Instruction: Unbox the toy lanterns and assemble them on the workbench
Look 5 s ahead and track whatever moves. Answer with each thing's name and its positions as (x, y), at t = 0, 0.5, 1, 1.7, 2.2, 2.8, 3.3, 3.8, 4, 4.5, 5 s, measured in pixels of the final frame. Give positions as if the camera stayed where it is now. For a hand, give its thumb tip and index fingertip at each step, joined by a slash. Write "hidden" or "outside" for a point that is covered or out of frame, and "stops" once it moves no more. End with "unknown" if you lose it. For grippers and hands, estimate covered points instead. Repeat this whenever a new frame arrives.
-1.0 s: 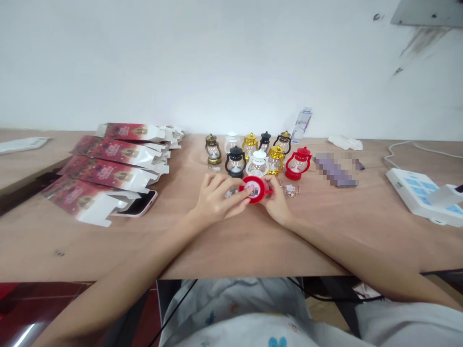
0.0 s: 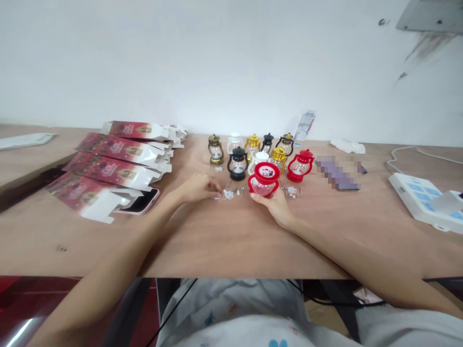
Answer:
red toy lantern: (265, 180) (256, 190) (253, 197) (251, 197) (251, 199) (253, 203) (253, 201) (252, 202) (252, 202) (251, 206) (256, 196)
small white battery cover: (217, 197) (245, 188) (249, 197) (248, 198) (249, 201) (249, 208) (249, 204) hidden hidden hidden (253, 196)
left hand: (221, 195)/(222, 195) (247, 187)/(244, 185) (252, 196)/(251, 195) (251, 196)/(252, 197) (251, 197)/(252, 198) (256, 204)/(254, 198) (255, 207)/(254, 193) (257, 206)/(253, 195) (257, 205)/(252, 196) (257, 222)/(254, 202) (228, 191)/(227, 192)
right hand: (250, 194)/(256, 179) (245, 204)/(253, 185) (246, 205)/(253, 192) (247, 205)/(253, 191) (248, 204)/(253, 192) (256, 203)/(255, 194) (253, 205)/(254, 194) (252, 205)/(255, 195) (252, 205)/(255, 195) (254, 203)/(253, 195) (253, 200)/(260, 189)

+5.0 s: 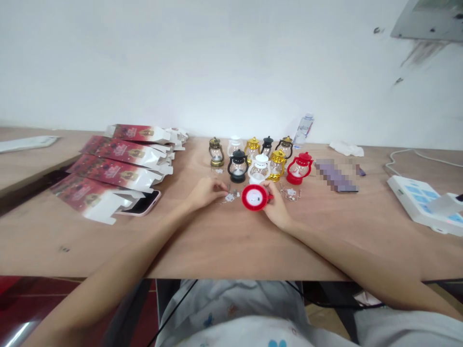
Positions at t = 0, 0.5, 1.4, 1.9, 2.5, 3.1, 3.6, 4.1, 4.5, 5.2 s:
red toy lantern: (256, 198) (255, 198) (255, 197) (255, 195) (254, 196) (254, 194) (255, 192) (253, 195) (255, 185) (263, 188)
left hand: (228, 193)/(228, 194) (221, 190)/(219, 194) (248, 202)/(254, 201) (246, 199)/(249, 198) (245, 201)/(252, 204) (245, 199)/(254, 200) (245, 197)/(245, 196) (247, 198)/(247, 200) (231, 182)/(233, 184) (231, 201)/(229, 199)
right hand: (253, 201)/(260, 191) (252, 201)/(259, 191) (253, 200)/(260, 190) (255, 199)/(261, 190) (253, 199)/(261, 190) (253, 200)/(261, 191) (252, 199)/(260, 190) (252, 200)/(259, 191) (252, 197)/(265, 183) (268, 182)/(272, 171)

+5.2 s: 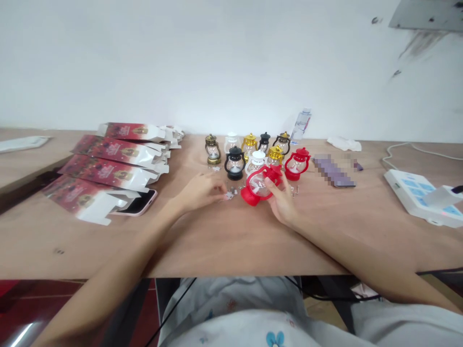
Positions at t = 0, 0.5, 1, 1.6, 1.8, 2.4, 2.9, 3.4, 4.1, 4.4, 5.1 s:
red toy lantern: (260, 185) (251, 198) (247, 199) (245, 200) (244, 203) (239, 210) (239, 211) stops
left hand: (228, 199)/(227, 197) (216, 197)/(214, 198) (210, 172)/(209, 171) (222, 172)/(224, 181) (219, 172)/(220, 179) (220, 174)/(221, 182) (212, 187)/(217, 179) (212, 183)/(216, 174) (216, 189)/(221, 181) (216, 190)/(223, 184) (220, 190)/(224, 184)
right hand: (265, 178)/(269, 167) (250, 196)/(248, 184) (242, 213)/(248, 188) (246, 202)/(243, 187) (245, 206)/(240, 192) (240, 214)/(237, 200) (237, 219)/(239, 204) (240, 218)/(240, 204) (240, 226)/(238, 209) stops

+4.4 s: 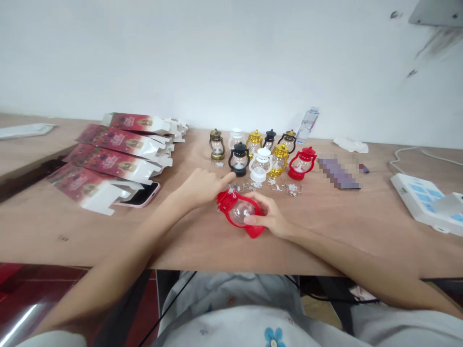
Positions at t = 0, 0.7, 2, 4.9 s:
red toy lantern: (242, 212) (242, 212) (252, 201) (244, 197)
red printed cardboard box: (85, 188) (85, 188) (85, 188) outside
right hand: (243, 223)/(240, 203) (244, 222)/(241, 203) (260, 196)/(246, 194) (88, 174)/(87, 166)

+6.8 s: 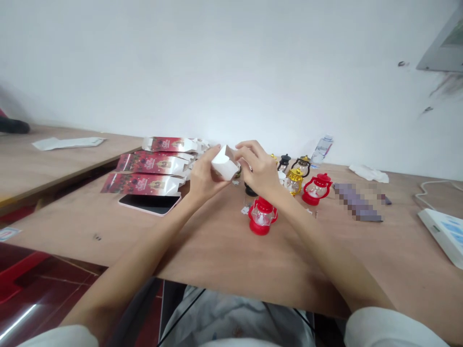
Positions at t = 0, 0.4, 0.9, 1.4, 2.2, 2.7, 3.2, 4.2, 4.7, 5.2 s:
red printed cardboard box: (225, 163) (216, 158) (224, 150) (224, 165) (230, 167) (235, 167) (235, 166) (234, 169) (230, 165) (228, 167)
left hand: (233, 175)/(220, 150) (228, 169)/(210, 149) (231, 176)/(223, 154) (228, 177)/(231, 165) (228, 177)/(231, 165) (230, 181)/(241, 167) (231, 180)/(238, 167) (235, 186)/(235, 163) (231, 181)/(228, 156) (235, 178)/(228, 164)
right hand: (244, 161)/(233, 162) (223, 174)/(218, 165) (235, 167)/(231, 169) (243, 172)/(237, 182) (251, 169)/(236, 155) (248, 173)/(238, 156) (250, 171)/(242, 156) (244, 173)/(243, 155) (241, 171)/(239, 155) (241, 153)/(239, 154)

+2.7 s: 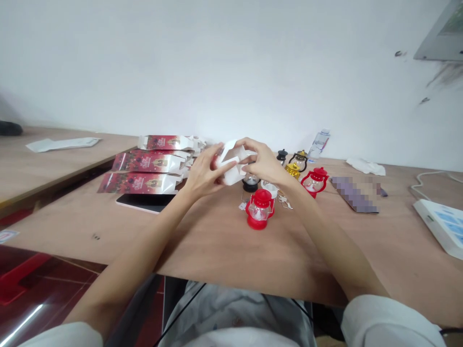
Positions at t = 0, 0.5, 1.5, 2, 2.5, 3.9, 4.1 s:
red printed cardboard box: (231, 163) (231, 162) (230, 165) (226, 161) (224, 163) (219, 172) (220, 172)
left hand: (227, 178)/(237, 163) (227, 176)/(234, 163) (232, 183)/(231, 159) (228, 177)/(223, 152) (231, 174)/(223, 160) (231, 178)/(217, 164) (231, 179)/(219, 165)
right hand: (244, 169)/(233, 152) (246, 167)/(238, 152) (240, 169)/(238, 151) (237, 167)/(235, 150) (236, 149)/(235, 150) (230, 174)/(230, 163) (228, 174)/(229, 163)

